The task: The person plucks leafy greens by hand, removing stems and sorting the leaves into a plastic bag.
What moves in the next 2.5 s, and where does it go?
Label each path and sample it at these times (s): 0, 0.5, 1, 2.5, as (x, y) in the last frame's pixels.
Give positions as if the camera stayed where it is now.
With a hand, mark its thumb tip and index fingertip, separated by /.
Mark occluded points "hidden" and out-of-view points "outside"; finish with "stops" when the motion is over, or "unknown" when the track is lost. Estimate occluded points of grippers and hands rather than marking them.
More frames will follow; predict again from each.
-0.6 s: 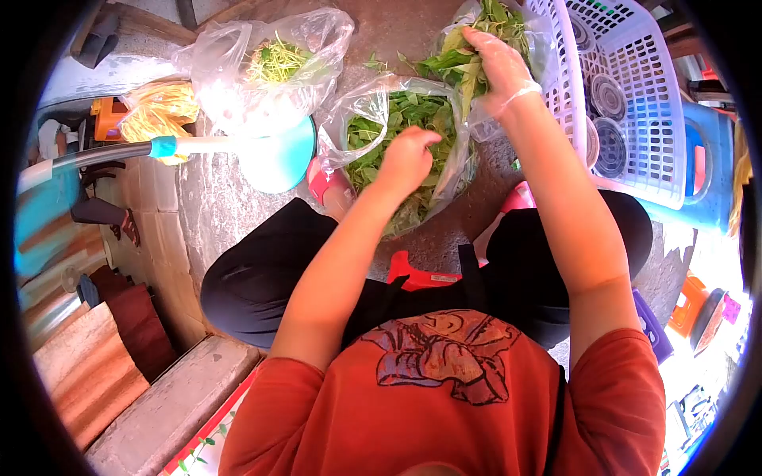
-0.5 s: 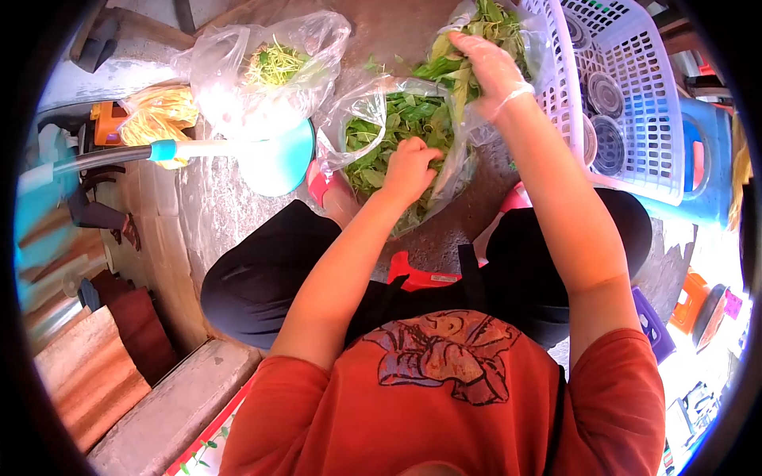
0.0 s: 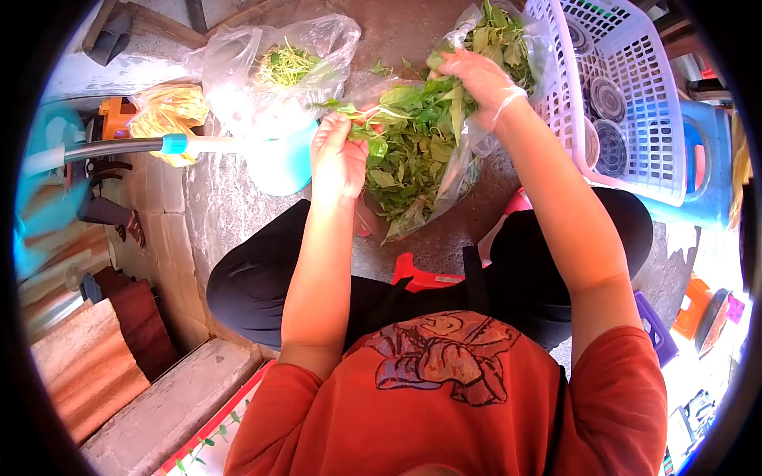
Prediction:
leafy green sprig: (364, 123) (372, 132) (396, 130) hidden
handful of leafy greens: hidden (489, 54) (489, 54) (451, 81)
left hand: (347, 114)/(351, 113) (362, 120)/(369, 114) (376, 121)/(374, 122) (391, 184)/(394, 177)
right hand: (440, 64)/(435, 59) (404, 125)/(388, 102) (415, 129)/(408, 114) (446, 51)/(443, 47)

